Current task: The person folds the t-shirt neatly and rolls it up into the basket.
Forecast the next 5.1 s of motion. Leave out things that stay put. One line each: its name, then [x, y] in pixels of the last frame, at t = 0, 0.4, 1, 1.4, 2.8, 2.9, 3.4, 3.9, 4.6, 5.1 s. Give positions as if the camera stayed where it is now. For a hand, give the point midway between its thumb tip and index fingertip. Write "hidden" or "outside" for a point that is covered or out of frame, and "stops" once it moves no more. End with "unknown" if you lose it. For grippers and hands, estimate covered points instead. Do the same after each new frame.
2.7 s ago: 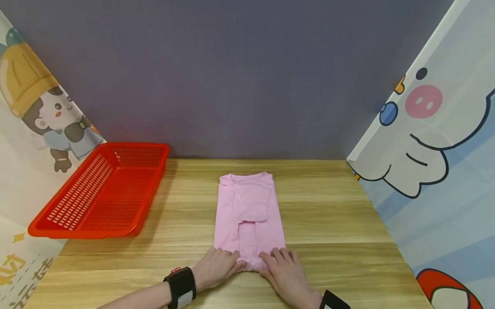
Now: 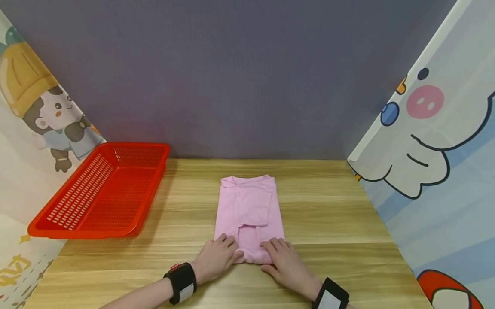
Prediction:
pink t-shirt: [249, 219] [249, 218] [249, 216] [249, 214] [249, 212] stops
left hand: [239, 255] [239, 253] [238, 255] [239, 248] [240, 244] [240, 243] [240, 238] [239, 241] [238, 234] [238, 233]
right hand: [263, 259] [264, 259] [265, 254] [261, 254] [262, 247] [262, 248] [262, 244] [262, 242] [262, 240] [262, 237]

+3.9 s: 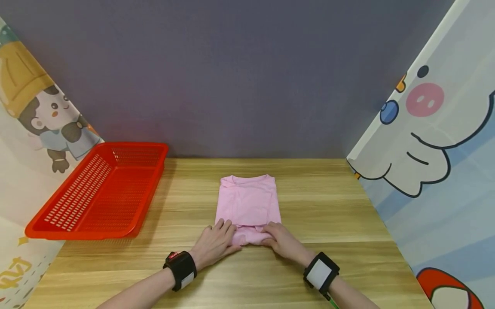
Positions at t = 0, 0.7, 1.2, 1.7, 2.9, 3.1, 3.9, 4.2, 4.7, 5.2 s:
pink t-shirt: [248, 209] [248, 208] [248, 209] [247, 207] [247, 205] [247, 205] [247, 202] stops
left hand: [238, 241] [237, 233] [237, 233] [237, 230] [240, 230] [239, 230] [239, 223] [241, 223] [239, 219] [239, 214]
right hand: [262, 242] [262, 240] [262, 237] [263, 233] [263, 226] [263, 225] [260, 224] [261, 222] [261, 219] [258, 216]

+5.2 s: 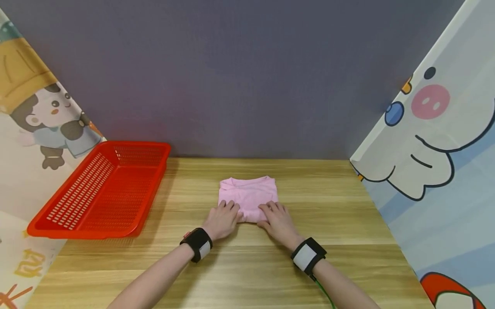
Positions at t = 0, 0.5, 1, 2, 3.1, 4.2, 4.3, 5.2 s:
right hand: [260, 217] [261, 216] [262, 215] [258, 213] [258, 211] [258, 206] stops

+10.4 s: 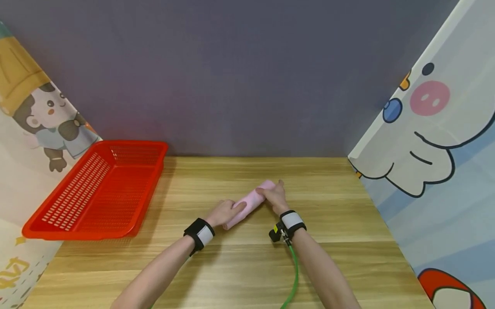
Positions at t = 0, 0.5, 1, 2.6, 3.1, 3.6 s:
pink t-shirt: [250, 203] [246, 202] [236, 199] [137, 162] [137, 183] [141, 187]
left hand: [242, 212] [240, 210] [234, 202] [127, 157] [131, 176] [137, 191]
right hand: [272, 185] [255, 182] [248, 174] [192, 157] [212, 168] [236, 174]

